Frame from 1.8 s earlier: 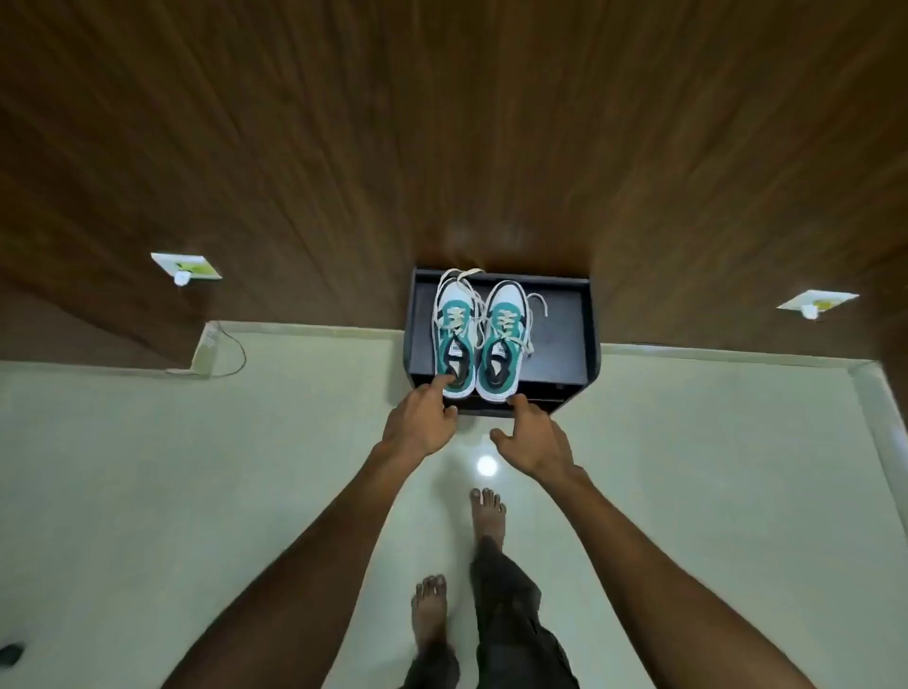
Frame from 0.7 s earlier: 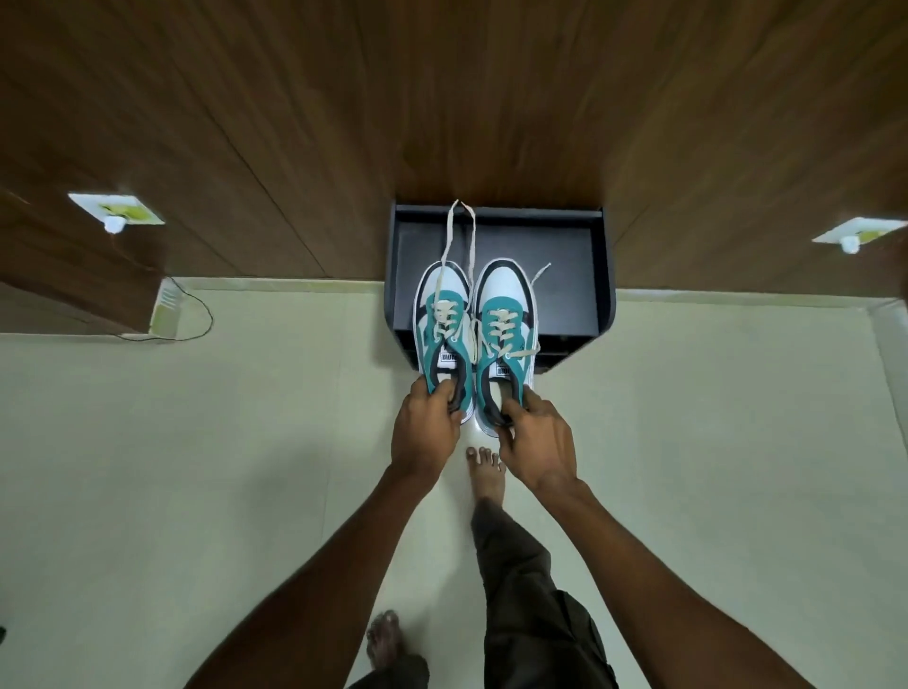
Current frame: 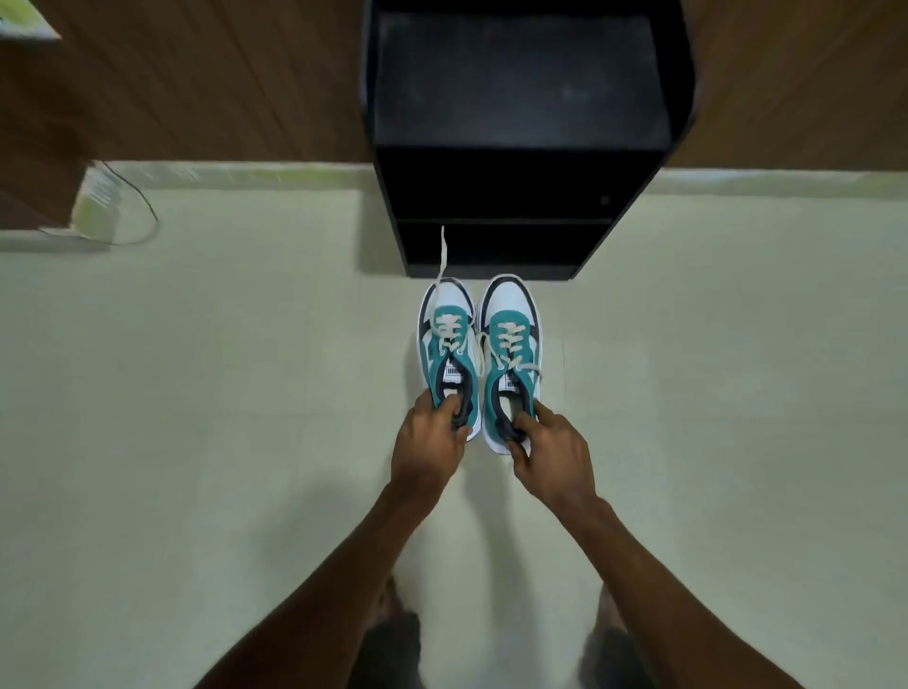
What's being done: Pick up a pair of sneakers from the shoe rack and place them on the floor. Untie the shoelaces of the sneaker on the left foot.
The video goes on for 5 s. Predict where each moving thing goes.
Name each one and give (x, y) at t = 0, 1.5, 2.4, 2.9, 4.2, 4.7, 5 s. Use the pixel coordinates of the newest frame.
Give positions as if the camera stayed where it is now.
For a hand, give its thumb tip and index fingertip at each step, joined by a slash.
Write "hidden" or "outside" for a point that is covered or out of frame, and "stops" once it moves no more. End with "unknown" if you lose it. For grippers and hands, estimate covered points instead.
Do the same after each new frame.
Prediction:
teal and white sneaker: (450, 355) (476, 385) (481, 396) stops
teal and white sneaker: (509, 359) (521, 454) stops
left hand: (468, 430)/(456, 403) (481, 360)/(471, 362) (466, 340)/(485, 345) (466, 339)/(481, 337) (486, 365)/(484, 353) (475, 367)/(477, 376) (474, 362)/(477, 369)
right hand: (519, 452)/(520, 440) (485, 358)/(491, 366) (504, 341)/(496, 342) (513, 341)/(505, 335) (490, 342)/(492, 347) (482, 385)/(486, 375) (493, 363)/(492, 374)

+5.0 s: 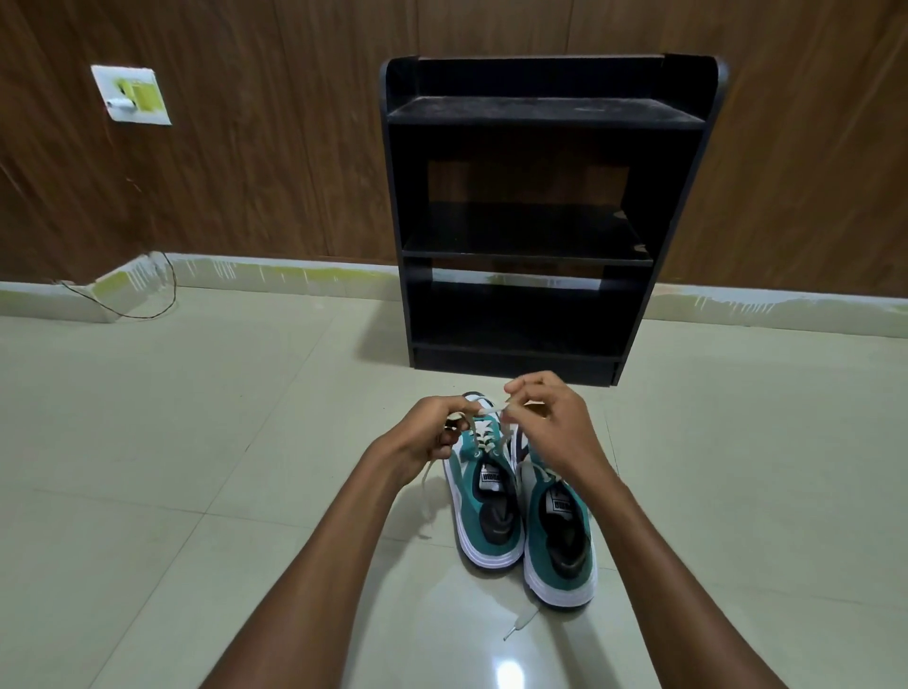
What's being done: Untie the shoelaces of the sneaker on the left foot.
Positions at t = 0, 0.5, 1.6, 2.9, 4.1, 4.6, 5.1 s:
teal and white sneaker: (487, 483) (486, 484) (483, 482) (467, 491) (458, 507) (459, 507) (464, 512)
left hand: (478, 413)/(482, 422) (489, 407)/(493, 422) (447, 450)/(452, 450) (433, 398)/(453, 413) (435, 404)/(452, 408) (451, 404)/(461, 410) (467, 407)/(471, 412)
right hand: (507, 407)/(504, 419) (495, 412)/(502, 421) (519, 462)/(525, 466) (497, 455)/(489, 483) (480, 426)/(466, 427) (485, 463)/(474, 465) (501, 473)/(489, 475)

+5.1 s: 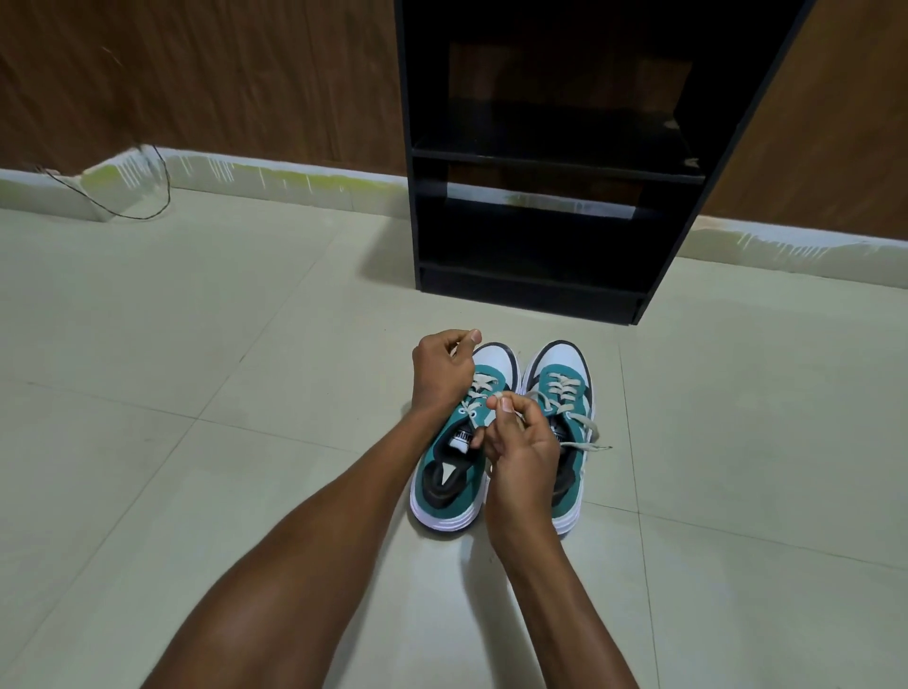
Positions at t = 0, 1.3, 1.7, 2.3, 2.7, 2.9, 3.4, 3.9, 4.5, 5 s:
teal and white sneaker: (460, 438) (455, 450) (460, 448) (450, 445) (441, 447) (437, 448) (449, 457) (460, 445) (464, 443) (467, 451)
left hand: (472, 331)/(476, 337) (492, 374)/(472, 372) (482, 368)/(458, 369) (441, 361)/(425, 370) (429, 350)/(433, 365) (421, 336)/(430, 351) (438, 343)/(454, 350) (433, 336)/(444, 351) (445, 325)/(452, 343) (482, 335)/(462, 319)
right hand: (501, 400)/(489, 401) (500, 365)/(487, 368) (501, 366)/(503, 362) (475, 390)/(475, 392) (487, 377)/(484, 387) (489, 381)/(475, 400) (493, 420)/(477, 448) (475, 437)/(472, 477) (480, 430)/(477, 465) (550, 405)/(553, 424)

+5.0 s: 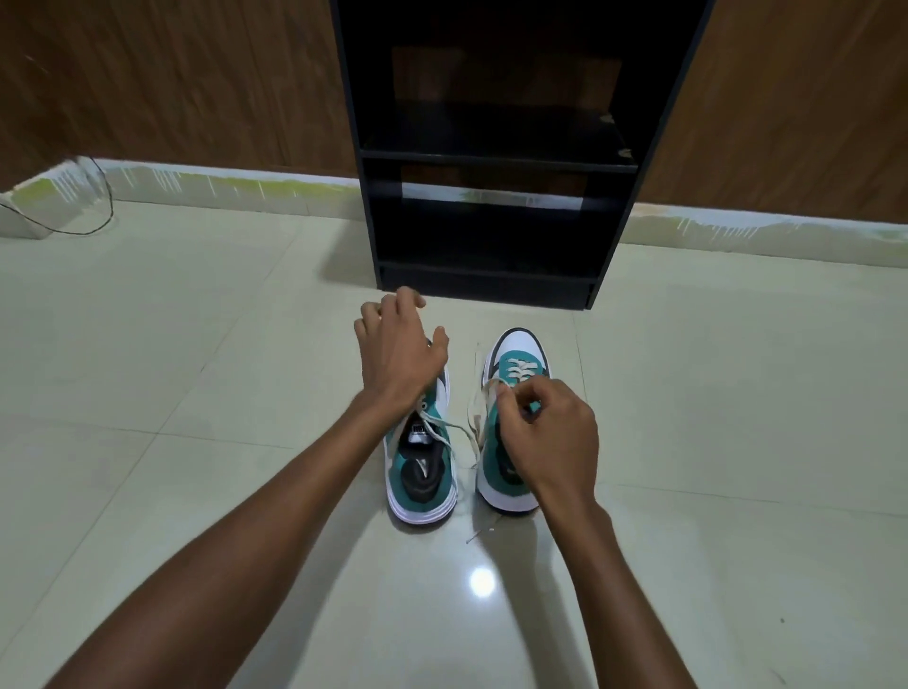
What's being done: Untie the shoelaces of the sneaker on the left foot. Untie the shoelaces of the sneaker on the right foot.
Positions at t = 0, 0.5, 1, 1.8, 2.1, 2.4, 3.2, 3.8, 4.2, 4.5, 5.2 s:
left hand: (440, 326)/(420, 312) (509, 377)/(496, 404) (531, 337)/(537, 346) (531, 325)/(537, 307) (532, 320)/(521, 321) (551, 367)/(548, 343) (516, 332)/(521, 349) (525, 317)/(522, 342) (539, 345)/(536, 354) (446, 370)/(455, 352) (484, 380)/(489, 394)
right hand: (507, 386)/(512, 404) (537, 400)/(540, 416) (539, 366)/(533, 380) (545, 299)/(525, 324) (563, 292)/(540, 313) (569, 301)/(554, 331) (524, 340)/(530, 311) (566, 328)/(578, 318) (550, 359)/(549, 352) (571, 420)/(576, 411) (561, 414)/(582, 439)

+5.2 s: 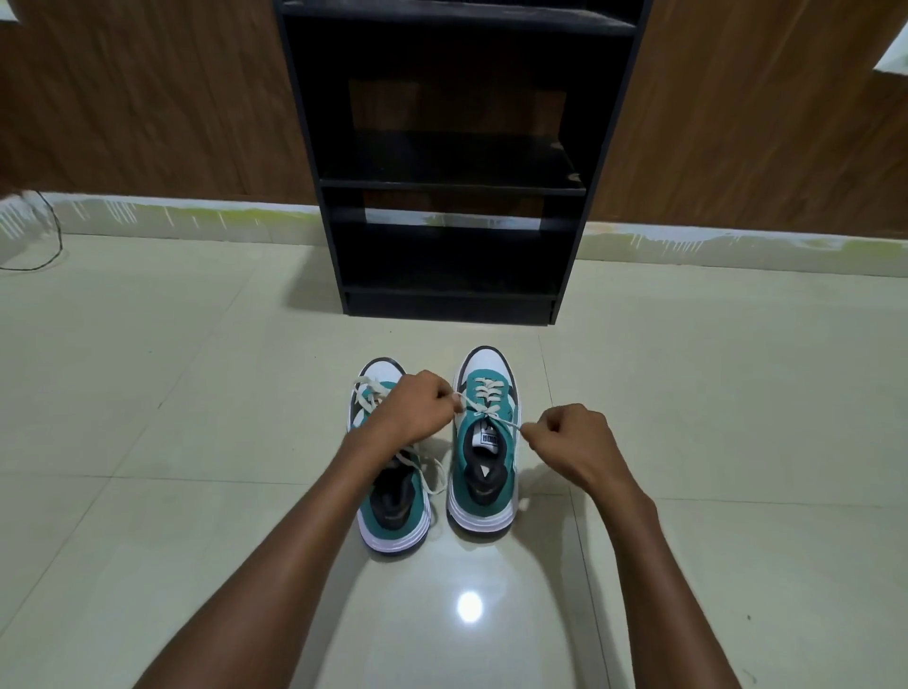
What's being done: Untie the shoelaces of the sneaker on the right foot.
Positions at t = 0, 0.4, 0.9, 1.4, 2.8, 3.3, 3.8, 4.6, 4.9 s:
teal and white sneaker: (484, 436) (479, 437) (473, 438) (472, 442) (484, 451) (487, 450) (487, 450) (491, 452) (494, 452)
left hand: (452, 400)/(457, 414) (462, 338)/(485, 362) (437, 342)/(460, 341) (442, 342)/(461, 346) (502, 382)/(499, 372) (491, 381)/(483, 370) (502, 394)/(487, 357) (499, 415)/(507, 382) (504, 407)/(500, 406)
right hand: (528, 430)/(549, 454) (523, 370)/(490, 380) (505, 393)/(478, 407) (500, 414)/(472, 436) (531, 386)/(510, 367) (524, 395)/(514, 376) (511, 395)/(495, 389) (513, 391)/(507, 389) (530, 386)/(527, 383)

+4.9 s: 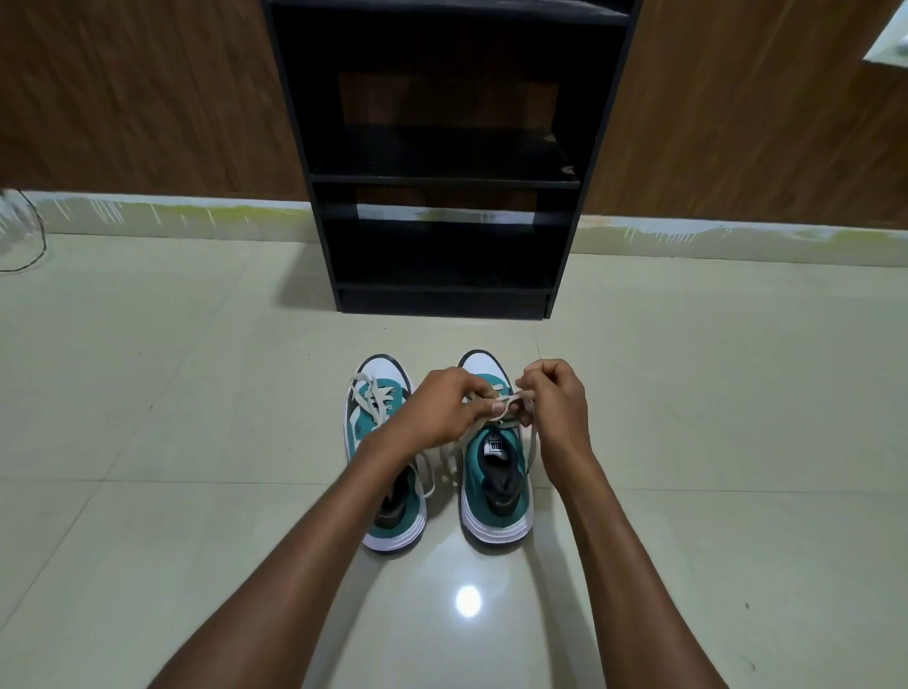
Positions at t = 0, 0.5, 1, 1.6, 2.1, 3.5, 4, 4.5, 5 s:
left hand: (501, 402)/(497, 401) (492, 402)/(490, 414) (493, 399)/(498, 394) (502, 422)/(497, 432) (501, 410)/(499, 417) (484, 355)/(466, 388) (462, 346)/(480, 370) (480, 343)/(494, 351) (468, 339)/(481, 336)
right hand: (528, 381)/(524, 377) (492, 436)/(503, 412) (518, 399)/(510, 399) (536, 394)/(524, 384) (501, 452)/(515, 427) (560, 415)/(548, 423) (527, 410)/(523, 432) (514, 411)/(508, 431) (517, 410)/(502, 427)

